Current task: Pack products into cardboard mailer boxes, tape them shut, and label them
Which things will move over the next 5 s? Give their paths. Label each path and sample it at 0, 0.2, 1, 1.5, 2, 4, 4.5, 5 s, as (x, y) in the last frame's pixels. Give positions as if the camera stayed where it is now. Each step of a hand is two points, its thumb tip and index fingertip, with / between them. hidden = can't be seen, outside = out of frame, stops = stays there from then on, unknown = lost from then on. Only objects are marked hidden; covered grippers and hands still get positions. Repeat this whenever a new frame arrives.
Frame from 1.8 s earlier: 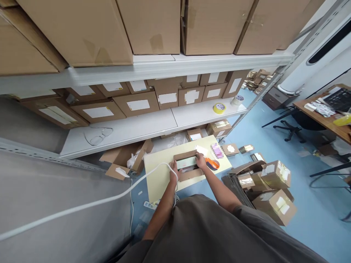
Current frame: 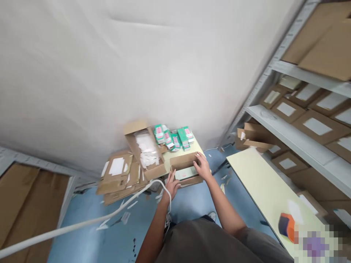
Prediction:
small cardboard mailer box: (186, 171) (162, 179) (150, 180) (151, 180) (163, 179) hidden (269, 171) (271, 173)
pale green and white product box: (186, 173) (164, 181) (151, 181) (153, 181) (161, 183) hidden (264, 170) hidden
small white plastic packet: hidden hidden (146, 154) (146, 157) (167, 178) hidden (270, 174) hidden
left hand: (179, 184)/(180, 185) (157, 193)/(159, 195) (145, 194)/(148, 195) (146, 194)/(148, 195) (159, 193)/(162, 193) unknown
right hand: (194, 162)/(193, 155) (168, 166)/(166, 159) (144, 161)/(143, 158) (147, 154)/(145, 153) (167, 182)/(165, 175) (282, 193)/(286, 198) (263, 180)/(269, 182) (269, 183)/(273, 182)

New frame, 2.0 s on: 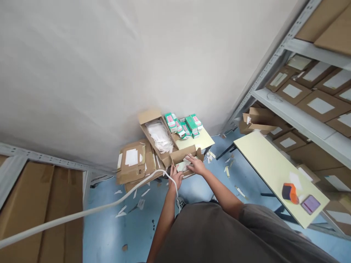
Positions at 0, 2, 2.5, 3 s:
small cardboard mailer box: (184, 163) hidden (274, 151) (274, 152)
pale green and white product box: (182, 167) hidden (271, 149) hidden
small white plastic packet: (187, 161) hidden (276, 152) hidden
right hand: (188, 166)/(185, 159) (288, 166)/(290, 170) (271, 157)/(276, 159) (276, 160)/(279, 159)

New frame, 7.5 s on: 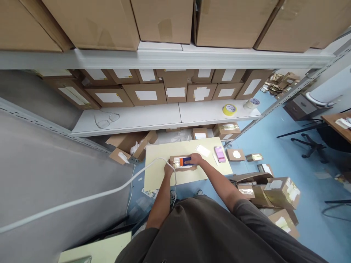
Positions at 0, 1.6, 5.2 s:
small cardboard mailer box: (183, 163) (174, 163) (177, 161)
orange tape dispenser: (186, 161) (179, 160) (198, 161)
right hand: (184, 164)/(189, 161) (176, 164)/(183, 159) (199, 164)/(199, 164)

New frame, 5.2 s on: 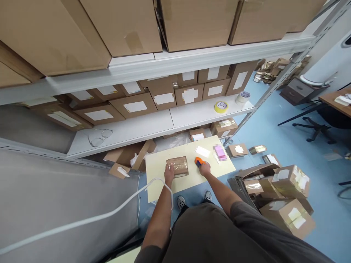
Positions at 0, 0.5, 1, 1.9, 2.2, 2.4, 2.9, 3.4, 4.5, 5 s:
white shipping label: (203, 151) (203, 151) (203, 151) (202, 149) (203, 148) (205, 148) (192, 151) (186, 153) (180, 153) (184, 147)
left hand: (171, 164)/(171, 164) (174, 164)/(171, 161) (175, 169)/(173, 167) (172, 172)/(168, 169) (198, 159)/(195, 152) (205, 153)/(204, 149) (192, 149)/(190, 151) (186, 152)/(184, 154) (179, 152)/(176, 155) (186, 148)/(184, 148)
right hand: (200, 167)/(201, 166) (182, 163)/(182, 161) unknown

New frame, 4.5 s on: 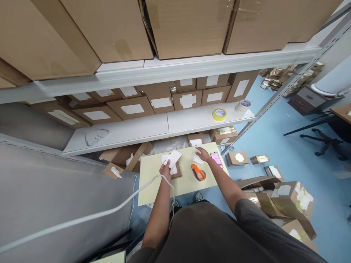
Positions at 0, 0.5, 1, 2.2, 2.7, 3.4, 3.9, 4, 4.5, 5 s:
white shipping label: (173, 159) (177, 154) (180, 159) (181, 158) (135, 169) (128, 179) (163, 172) (164, 172) (168, 170) (169, 169)
label backing paper: hidden hidden hidden (156, 157) (111, 184) (113, 180) hidden hidden hidden hidden
left hand: (172, 158)/(169, 161) (179, 155)/(177, 155) (178, 157)/(172, 154) (149, 157)/(149, 162) (104, 186)/(111, 187) (116, 186)/(121, 186) (163, 181)/(159, 169) (161, 172)/(162, 172) (165, 168)/(163, 172) (165, 168)/(164, 171)
right hand: (194, 153)/(194, 150) (184, 165)/(184, 166) (185, 163)/(185, 164) (192, 159)/(193, 160) (134, 166)/(141, 164) (127, 174)/(131, 179) (161, 175)/(164, 177) (163, 176)/(166, 178) (167, 176)/(172, 179) (169, 175)/(172, 180)

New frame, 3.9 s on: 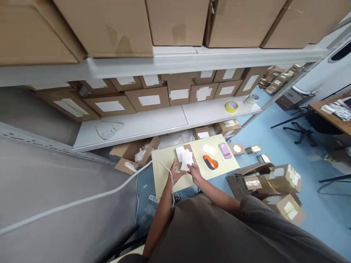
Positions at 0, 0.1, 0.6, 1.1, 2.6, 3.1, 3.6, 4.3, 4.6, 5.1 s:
small cardboard mailer box: (186, 157) (186, 157) (186, 157) (186, 157) (186, 158) (180, 156) (174, 155) (245, 165) (268, 171) (270, 172)
white shipping label: (187, 160) (186, 161) (184, 161) (184, 161) (186, 159) hidden hidden hidden hidden (266, 168)
left hand: (187, 168)/(179, 159) (185, 161)/(183, 161) (185, 158)/(183, 162) (181, 159)/(180, 161) (185, 161)/(182, 155) unknown
right hand: (185, 163)/(186, 166) (186, 165)/(188, 166) (187, 165)/(192, 168) (186, 165)/(190, 169) (190, 175)/(187, 164) (191, 167)/(192, 165) (181, 162)/(181, 164) (263, 175)/(259, 174) (292, 185)/(287, 183) (308, 189)/(305, 187)

